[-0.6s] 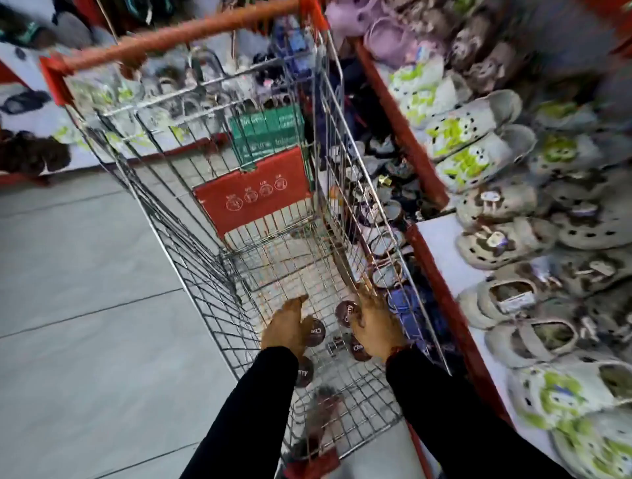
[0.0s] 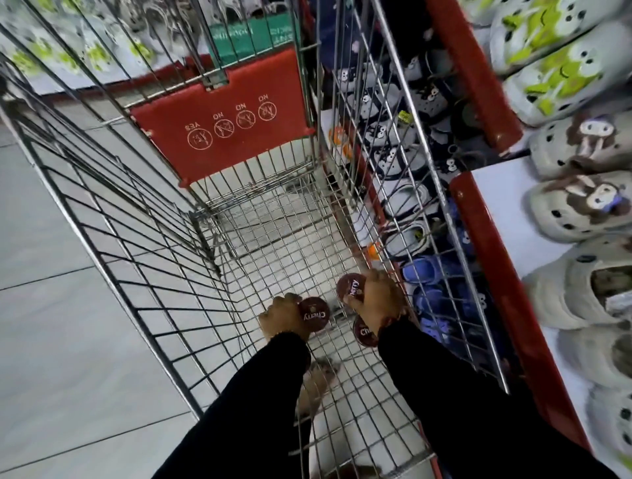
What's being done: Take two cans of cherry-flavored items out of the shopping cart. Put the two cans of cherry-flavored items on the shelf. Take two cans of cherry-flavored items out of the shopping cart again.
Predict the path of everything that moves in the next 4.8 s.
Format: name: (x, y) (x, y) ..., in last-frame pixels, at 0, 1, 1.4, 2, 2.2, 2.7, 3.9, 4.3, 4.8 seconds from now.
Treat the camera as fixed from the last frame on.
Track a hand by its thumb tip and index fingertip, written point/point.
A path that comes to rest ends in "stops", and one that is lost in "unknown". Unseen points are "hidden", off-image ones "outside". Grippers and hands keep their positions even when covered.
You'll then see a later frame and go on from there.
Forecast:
round maroon Cherry tin: (313, 313) outside hidden hidden hidden hidden hidden hidden hidden
left hand: (320, 320)/(297, 301) outside unknown

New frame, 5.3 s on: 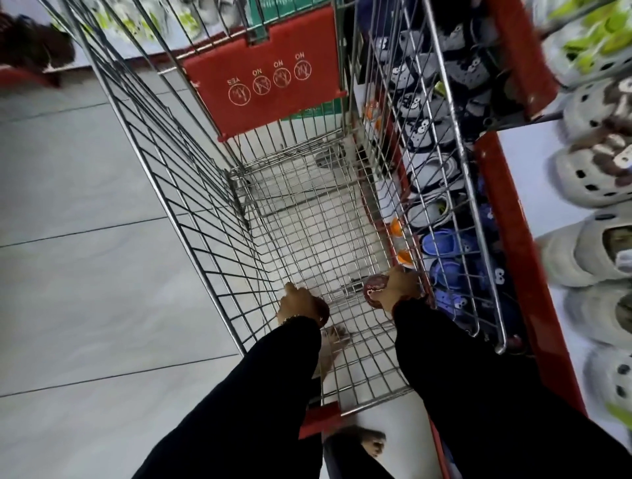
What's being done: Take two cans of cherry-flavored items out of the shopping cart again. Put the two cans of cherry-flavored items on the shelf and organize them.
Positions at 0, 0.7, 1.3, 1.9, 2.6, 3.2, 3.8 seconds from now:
round maroon Cherry tin: (318, 311) (367, 220) hidden hidden hidden hidden hidden
round maroon Cherry tin: (377, 291) (480, 213) hidden hidden hidden hidden hidden
left hand: (320, 311)/(303, 302) (341, 213)/(328, 217) unknown
right hand: (379, 291)/(394, 277) (490, 234)/(484, 202) unknown

